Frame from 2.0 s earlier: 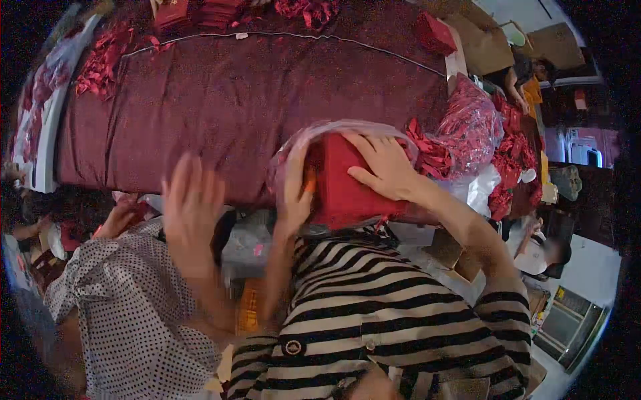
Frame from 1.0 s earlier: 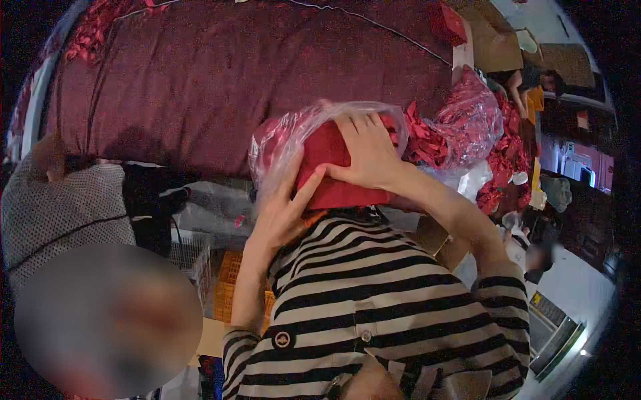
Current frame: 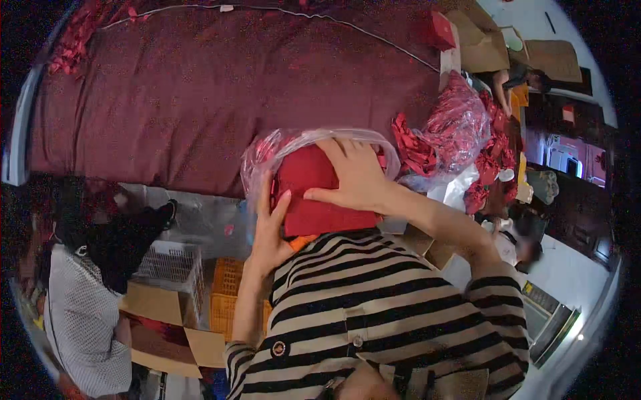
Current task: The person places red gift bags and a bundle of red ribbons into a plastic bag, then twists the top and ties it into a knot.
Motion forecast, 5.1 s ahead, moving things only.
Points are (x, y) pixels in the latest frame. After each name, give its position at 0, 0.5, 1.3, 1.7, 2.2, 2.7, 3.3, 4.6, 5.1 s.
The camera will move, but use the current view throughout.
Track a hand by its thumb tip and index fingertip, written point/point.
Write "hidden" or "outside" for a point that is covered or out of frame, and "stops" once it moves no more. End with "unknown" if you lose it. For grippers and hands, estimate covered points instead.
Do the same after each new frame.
clear plastic bag: (306, 172) (266, 111) (256, 114) (249, 110) (251, 114) (258, 106) (261, 121) (315, 96) (314, 123)
stack of red gift bags with ribbons: (325, 190) (286, 142) (279, 134) (275, 126) (275, 130) (272, 131) (274, 135) (299, 132) (298, 142)
left hand: (319, 239)/(291, 191) (257, 170)/(250, 134) (192, 132)/(168, 99) (273, 177)/(249, 129) (266, 165)/(244, 117) (199, 99)/(194, 86) (212, 180)/(193, 160) (266, 114)/(281, 98) (280, 106)/(270, 99)
right hand: (307, 196)/(317, 137) (263, 138)/(255, 94) (261, 142)/(241, 98) (255, 139)/(236, 91) (258, 139)/(235, 93) (252, 141)/(232, 104) (252, 136)/(241, 101) (264, 134)/(254, 104) (261, 130)/(252, 100)

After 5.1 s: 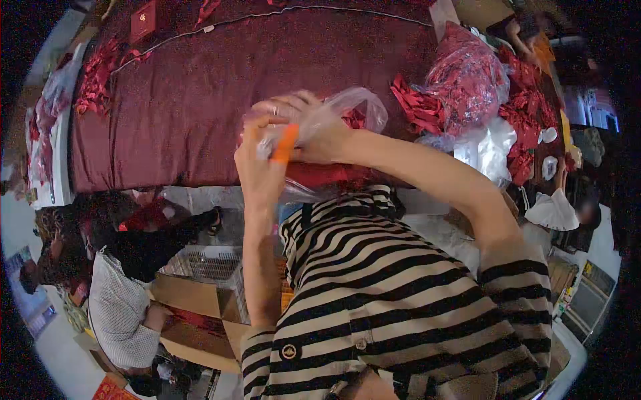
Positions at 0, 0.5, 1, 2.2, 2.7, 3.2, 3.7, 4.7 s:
clear plastic bag: (319, 138) (318, 132) (311, 135) (327, 158) (320, 163) (324, 157) (304, 159) (293, 153)
stack of red gift bags with ribbons: (316, 155) (316, 150) (316, 153) (328, 157) (317, 157) (298, 149) stops
left hand: (283, 130)/(275, 126) (266, 127)/(272, 125) (290, 131)/(286, 119) (287, 128)/(285, 121) (292, 129)/(289, 123) (294, 131)/(292, 124) (302, 140)/(293, 125) (300, 145)/(297, 133)
right hand: (278, 152)/(264, 127) (287, 147)/(263, 107) (297, 140)/(281, 101) (406, 213)/(398, 206) (342, 167)/(334, 161) (391, 149)/(400, 123) (288, 159)/(283, 134) (317, 178)/(325, 140)

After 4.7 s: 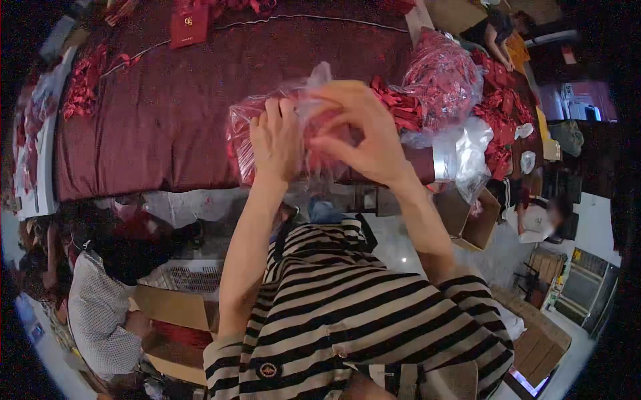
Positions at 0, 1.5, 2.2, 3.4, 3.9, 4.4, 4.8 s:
clear plastic bag: (285, 135) (276, 134) (279, 137) (280, 136) (275, 132) (273, 128) (280, 131)
left hand: (292, 127)/(289, 117) (258, 103)/(254, 90) (266, 104)/(267, 96) (263, 101)/(263, 100) (254, 100)/(255, 92) (246, 98)/(261, 91) (261, 99)/(272, 75)
right hand: (314, 141)/(321, 106) (285, 98)/(285, 87) (281, 100)/(276, 86) (273, 110)/(277, 91) (279, 100)/(279, 94) (279, 93)/(280, 87) (277, 92)/(282, 83)

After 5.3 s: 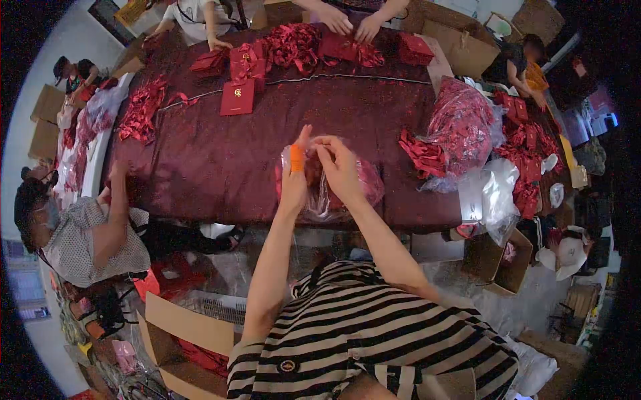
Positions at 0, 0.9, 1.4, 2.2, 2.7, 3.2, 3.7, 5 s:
clear plastic bag: (327, 180) (327, 175) (320, 179) (320, 177) (320, 180) (326, 177) (328, 175) (321, 167)
left hand: (297, 145)/(309, 128) (300, 147)/(296, 123) (309, 166)/(296, 139) (313, 165)/(307, 151) (306, 161)/(305, 142) (297, 160)/(301, 146) (292, 159)/(295, 148) (302, 153)/(305, 149)
right hand: (318, 150)/(316, 143) (307, 159)/(312, 154) (316, 155)/(313, 150) (312, 154)/(306, 146) (317, 148)/(308, 151) (308, 159)/(303, 158) (307, 164)/(306, 152) (327, 184)/(326, 178)

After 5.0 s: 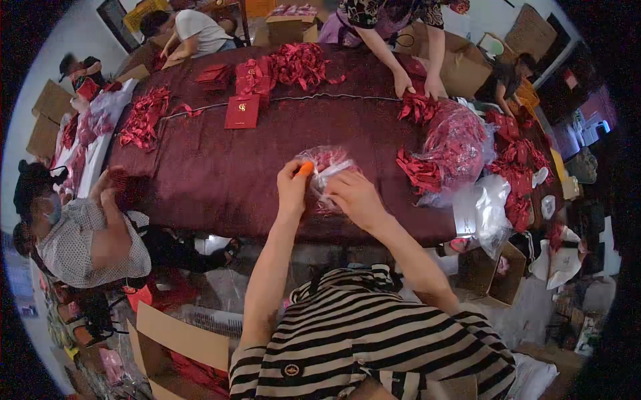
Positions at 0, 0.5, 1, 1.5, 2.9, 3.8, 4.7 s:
clear plastic bag: (327, 180) (334, 185) (325, 186) (347, 188) (390, 181) (404, 179) (385, 186)
stack of red gift bags with ribbons: (327, 183) (335, 188) (325, 187) (345, 191) (387, 191) (378, 198) (378, 198)
left hand: (308, 166)/(311, 163) (306, 161)/(305, 159) (284, 164)/(289, 156) (301, 166)/(304, 166) (367, 163)/(369, 162) (397, 183)/(400, 170) (385, 172)/(391, 161)
right hand: (332, 195)/(333, 189) (353, 211)/(353, 207) (357, 203)/(360, 199) (383, 200)/(386, 199) (428, 169)/(426, 172) (421, 171)/(421, 168) (397, 181)/(394, 182)

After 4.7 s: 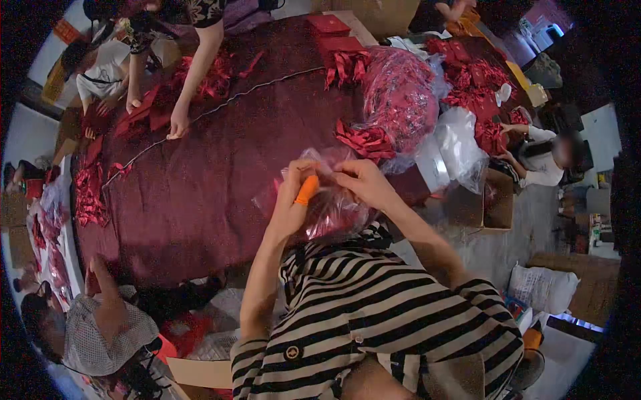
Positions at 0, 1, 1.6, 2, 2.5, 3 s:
clear plastic bag: (320, 196) (322, 197) (318, 195) (314, 194) (326, 190) (307, 211)
stack of red gift bags with ribbons: (320, 199) (320, 199) (320, 199) (320, 199) (320, 199) (307, 209)
left hand: (314, 180)/(317, 165) (336, 188)/(334, 175) (328, 178)/(331, 167) (331, 180)/(334, 172) (279, 175)/(278, 159) (257, 216)/(270, 205)
right hand: (334, 180)/(333, 181) (345, 188)/(342, 185) (348, 182)/(346, 169) (349, 187)/(351, 181) (386, 193)/(375, 190) (351, 175)/(339, 158)

